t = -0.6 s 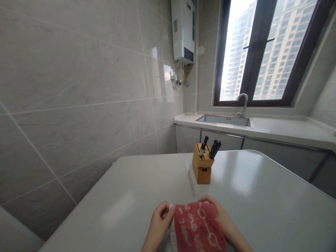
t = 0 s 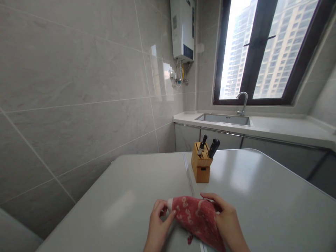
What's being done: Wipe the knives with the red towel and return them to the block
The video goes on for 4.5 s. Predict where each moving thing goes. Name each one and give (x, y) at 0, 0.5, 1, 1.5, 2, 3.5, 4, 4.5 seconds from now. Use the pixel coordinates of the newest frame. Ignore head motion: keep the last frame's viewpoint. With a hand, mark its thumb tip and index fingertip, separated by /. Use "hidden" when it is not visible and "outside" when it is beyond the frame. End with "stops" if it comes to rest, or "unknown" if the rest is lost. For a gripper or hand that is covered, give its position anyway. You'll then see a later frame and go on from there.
red patterned towel: (196, 219) (196, 225) (187, 215) (194, 222) (190, 225) (193, 202) (192, 202) (192, 206)
left hand: (177, 210)/(174, 211) (179, 219)/(186, 212) (177, 207)/(170, 197) (178, 223)/(185, 209) (174, 218)/(166, 195) (182, 212)/(189, 200) (187, 204)/(191, 194) (217, 166)/(195, 151)
right hand: (205, 206)/(201, 197) (205, 211)/(196, 194) (201, 219)/(194, 199) (209, 210)/(202, 188) (211, 235)/(198, 202) (189, 217)/(188, 197) (197, 202)/(194, 195) (202, 201)/(199, 204)

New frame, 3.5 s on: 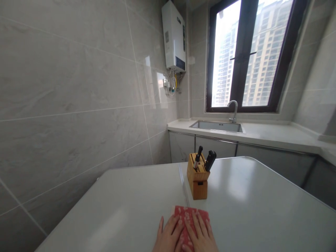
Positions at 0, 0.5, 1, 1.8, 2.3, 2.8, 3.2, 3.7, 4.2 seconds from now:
red patterned towel: (190, 225) (190, 227) (189, 233) (189, 233) (189, 233) (189, 233) (189, 233) (191, 233) (170, 230)
wooden knife block with knives: (198, 177) (198, 177) (199, 173) (185, 172) (123, 173) (104, 182) stops
left hand: (178, 241)/(186, 223) (183, 230)/(188, 216) (214, 181)/(191, 164) (190, 169)/(176, 162) (129, 171)/(115, 166) (108, 177)/(91, 175) (123, 196)/(111, 189) (180, 214)/(179, 201) (156, 218)/(157, 215)
right hand: (186, 246)/(184, 219) (194, 227)/(191, 217) (200, 225)/(197, 229) (195, 226)/(193, 230) (193, 227)/(193, 232) (193, 227)/(193, 232) (194, 226)/(194, 232) (196, 226)/(195, 231) (200, 224)/(199, 229)

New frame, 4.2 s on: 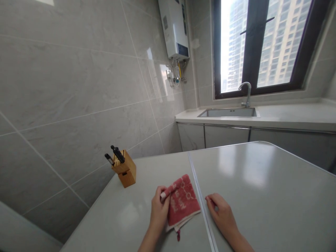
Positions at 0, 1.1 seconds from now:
red patterned towel: (181, 203) (116, 210)
left hand: (168, 194)/(169, 192) (135, 205)/(129, 196)

